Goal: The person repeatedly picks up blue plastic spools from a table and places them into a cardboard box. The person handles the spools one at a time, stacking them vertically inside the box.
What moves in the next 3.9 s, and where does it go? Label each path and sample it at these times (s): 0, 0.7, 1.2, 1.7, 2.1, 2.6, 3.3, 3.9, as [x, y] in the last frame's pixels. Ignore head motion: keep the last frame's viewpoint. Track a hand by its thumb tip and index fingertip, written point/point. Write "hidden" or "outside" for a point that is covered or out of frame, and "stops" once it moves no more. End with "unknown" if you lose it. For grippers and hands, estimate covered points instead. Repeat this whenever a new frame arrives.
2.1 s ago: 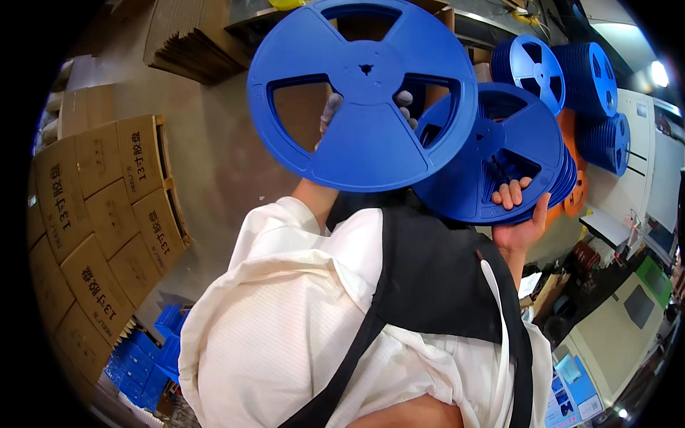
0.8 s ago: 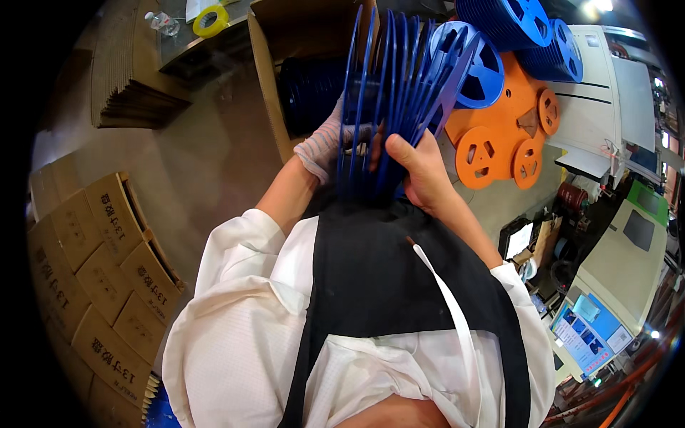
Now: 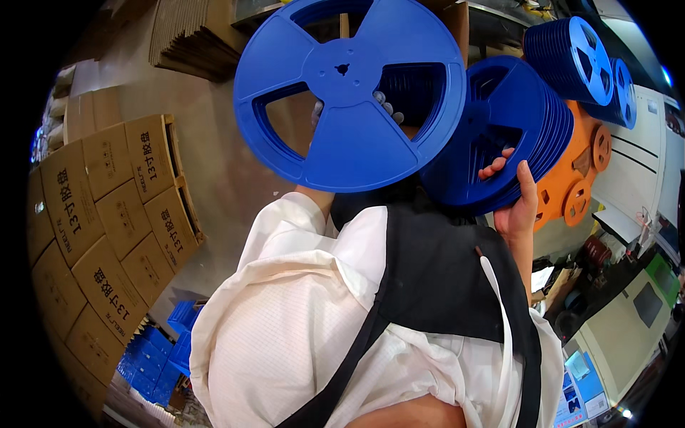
small bunch of blue spools: [349, 86] [353, 99] [353, 86] stops
large stack of blue spools: [495, 135] [494, 140] [491, 138] [497, 137] [495, 126] [556, 178] [542, 144] [530, 144]
single blue spool: hidden hidden hidden hidden hidden [404, 76] [413, 91] [423, 90]
left hand: [318, 99]/[372, 89] [362, 108]/[357, 94] [344, 96]/[333, 90] [331, 116]/[334, 115] [442, 104]/[437, 77] [384, 84]/[442, 86] [395, 81]/[439, 87] [392, 93]/[425, 94]
right hand: [524, 163]/[507, 151] [511, 166]/[497, 158] [508, 167]/[495, 158] [570, 200]/[540, 187] [582, 207]/[554, 191] [583, 248]/[576, 206] [510, 159]/[528, 151] [497, 167]/[508, 156]

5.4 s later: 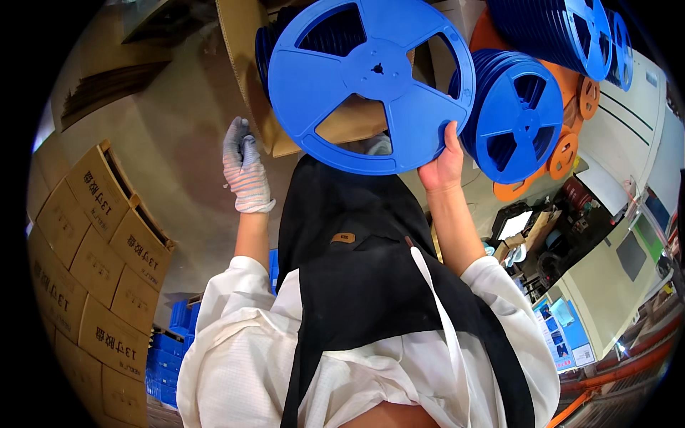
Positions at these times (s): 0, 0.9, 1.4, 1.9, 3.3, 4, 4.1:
single blue spool: [371, 81] [408, 43] [376, 28] hidden hidden hidden hidden
left hand: [248, 138]/[241, 121] [371, 74]/[377, 59] [347, 66]/[350, 48] [316, 63]/[316, 50] [303, 67]/[293, 50] [315, 85]/[300, 64] [313, 83]/[299, 63]
right hand: [455, 121]/[444, 102] [411, 98]/[428, 77] [355, 59]/[375, 32] [356, 50]/[361, 31] [333, 63]/[339, 36] [338, 68]/[344, 43] [338, 68]/[343, 42]

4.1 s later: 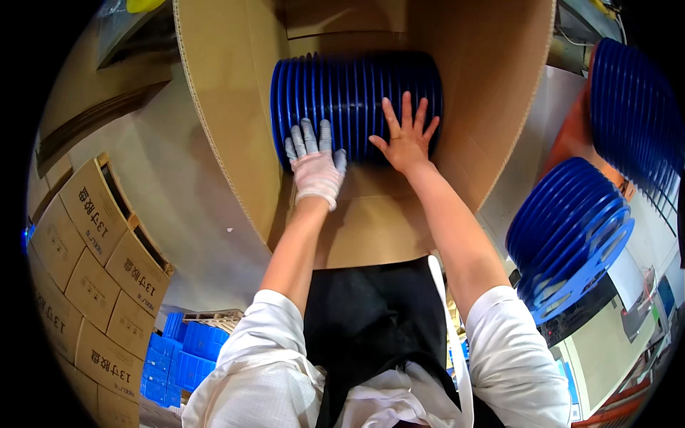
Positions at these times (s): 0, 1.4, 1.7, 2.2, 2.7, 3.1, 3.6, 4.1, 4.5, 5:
large stack of blue spools: [568, 239] [577, 232] [575, 222] [560, 217] [553, 217] [578, 282] [595, 349] [560, 392] [561, 387] [571, 403]
left hand: [341, 156]/[324, 125] [317, 289]/[297, 264] [322, 293]/[303, 270] [323, 297]/[306, 277] [326, 302]/[310, 284] [346, 302]/[327, 279] [462, 351]/[470, 299] outside/[559, 404] [460, 425]/[482, 392] outside/[561, 421]
right hand: [377, 136]/[388, 100] [531, 248]/[553, 234] [540, 217]/[555, 213] [524, 180]/[514, 172] [518, 179]/[513, 175] [566, 285]/[562, 270] outside/[584, 425] outside outside outside

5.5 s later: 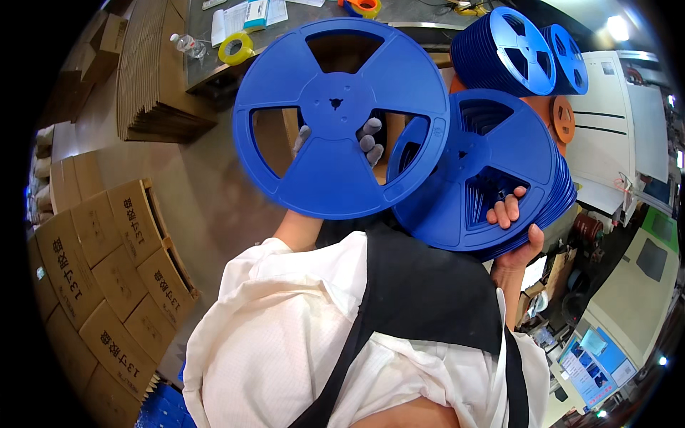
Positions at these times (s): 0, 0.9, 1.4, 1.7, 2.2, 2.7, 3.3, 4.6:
large stack of blue spools: [482, 173] [513, 184] [504, 172] [490, 168] [476, 147] [479, 159] [471, 150] [442, 184]
small bunch of blue spools: [340, 116] [457, 148] [357, 105] [345, 111] [290, 99] [366, 115] [359, 111] [311, 106]
left hand: [312, 127]/[374, 116] [443, 160]/[428, 114] [347, 121]/[394, 117] [312, 125]/[375, 120] [256, 115]/[301, 93] [368, 121]/[360, 86] [360, 116]/[391, 119] [305, 97]/[322, 101]
right hand: [537, 229]/[519, 189] [542, 228]/[527, 191] [530, 215]/[516, 180] [540, 223]/[526, 185] [550, 228]/[540, 192] [540, 212]/[523, 175] [470, 179]/[461, 150] [480, 210]/[469, 197]

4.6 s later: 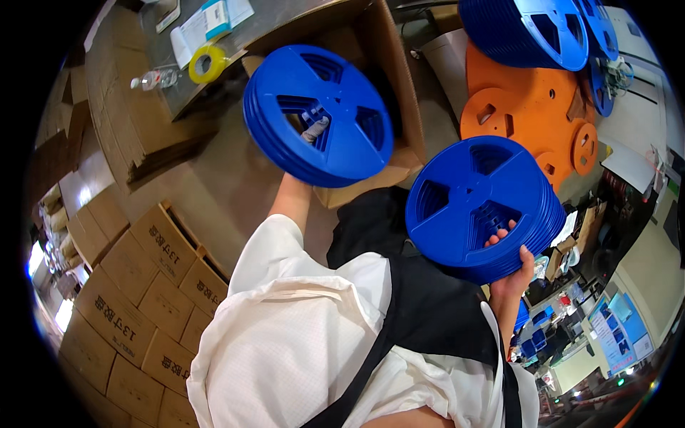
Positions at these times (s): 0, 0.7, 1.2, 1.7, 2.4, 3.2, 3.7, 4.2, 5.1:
large stack of blue spools: [484, 209] [481, 216] [489, 212] [528, 206] [554, 215] [535, 208] [536, 179] [515, 188] [496, 167]
small bunch of blue spools: [319, 114] [362, 70] [372, 51] hidden hidden hidden hidden hidden hidden
small bunch of blue spools: hidden hidden hidden hidden [527, 191] [412, 158] [328, 119] [422, 135] [295, 132]
left hand: [308, 110]/[330, 106] [350, 64]/[354, 73] [330, 116]/[333, 126] [380, 132]/[373, 99] [525, 207]/[500, 145] [364, 160]/[426, 133] [304, 112]/[357, 78] [438, 166]/[445, 131] [267, 137]/[316, 110]
right hand: [523, 246]/[512, 222] [508, 259]/[498, 243] [523, 255]/[512, 239] [577, 296]/[570, 276] [578, 270]/[563, 234] [586, 268]/[570, 250] [591, 274]/[579, 253] [512, 222]/[500, 193] [554, 261]/[544, 243]

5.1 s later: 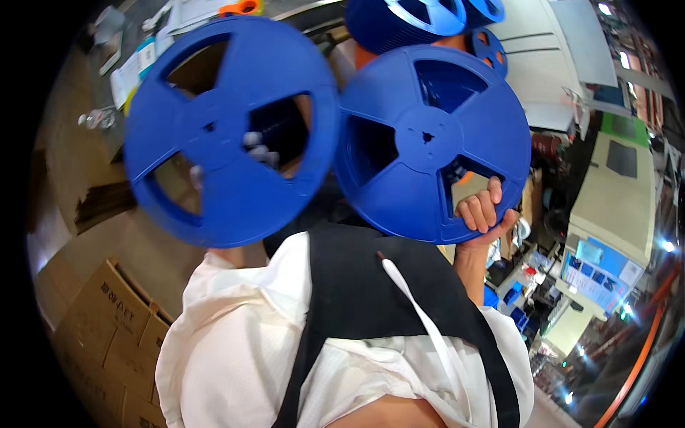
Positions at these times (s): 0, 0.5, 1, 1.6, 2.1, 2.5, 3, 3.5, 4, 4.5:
large stack of blue spools: [431, 143] [417, 145] [409, 145] [407, 156] [384, 158] [387, 171] [389, 168] [401, 135] [400, 144] [405, 189]
small bunch of blue spools: [231, 131] [259, 125] [334, 135] [243, 153] [225, 123] [251, 92] [269, 77] [269, 77] hidden hidden
left hand: [202, 152]/[248, 120] [263, 121]/[287, 111] [354, 134]/[368, 138] [226, 164]/[273, 151] [212, 126]/[237, 113] [239, 99]/[251, 97] [244, 122]/[249, 123] [231, 164]/[239, 161] [250, 136]/[239, 117] [301, 210]/[312, 163]
right hand: [516, 213]/[499, 200] [490, 184]/[470, 172] [370, 194]/[362, 166] [447, 159]/[433, 151] [419, 181]/[410, 172] [415, 191]/[410, 189] [431, 189]/[410, 191] [500, 181]/[471, 177] [515, 203]/[488, 199] [444, 211]/[416, 194]

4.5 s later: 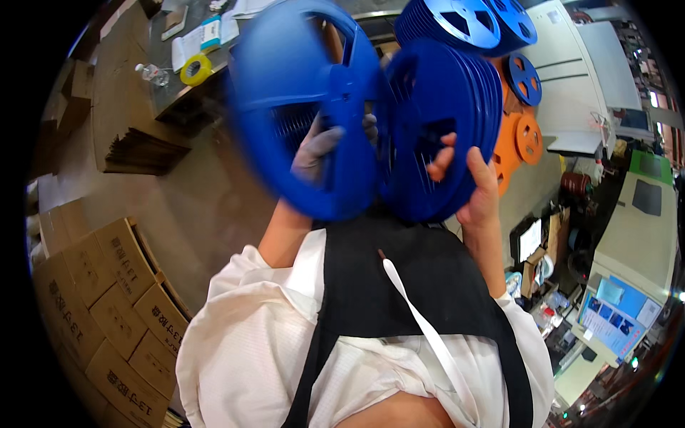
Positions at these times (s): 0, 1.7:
large stack of blue spools: [439, 128] [464, 116]
small bunch of blue spools: [308, 107] [359, 104]
left hand: [337, 135]/[353, 108] [366, 138]/[345, 94]
right hand: [476, 148]/[448, 138] [548, 181]/[508, 162]

